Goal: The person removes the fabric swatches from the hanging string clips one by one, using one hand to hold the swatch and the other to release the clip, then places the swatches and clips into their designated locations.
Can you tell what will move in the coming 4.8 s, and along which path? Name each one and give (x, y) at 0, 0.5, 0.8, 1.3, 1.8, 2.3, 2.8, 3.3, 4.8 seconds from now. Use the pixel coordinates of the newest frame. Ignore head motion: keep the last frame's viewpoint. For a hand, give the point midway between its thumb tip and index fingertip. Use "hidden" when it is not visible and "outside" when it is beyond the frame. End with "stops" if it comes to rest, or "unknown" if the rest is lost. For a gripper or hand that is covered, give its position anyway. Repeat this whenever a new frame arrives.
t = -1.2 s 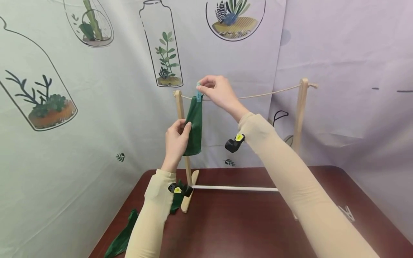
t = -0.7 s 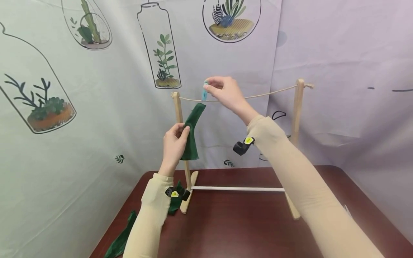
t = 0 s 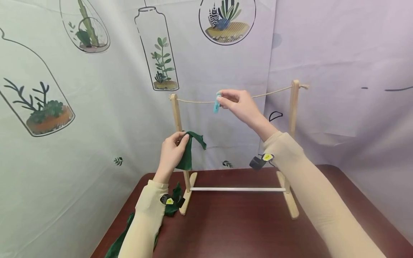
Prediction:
green fabric swatch: (187, 149) (181, 165) (173, 172) (166, 188) (171, 203) (171, 216) (169, 228) (172, 236) (171, 238)
light blue clothespin: (217, 105) (237, 122) (253, 126) (269, 136) (286, 148) (300, 162) (315, 168) (326, 174) (326, 193)
left hand: (185, 136) (182, 150) (174, 156) (169, 172) (172, 191) (173, 203) (172, 217) (176, 227) (176, 230)
right hand: (214, 96) (237, 114) (252, 120) (269, 130) (288, 142) (303, 156) (318, 162) (328, 169) (325, 191)

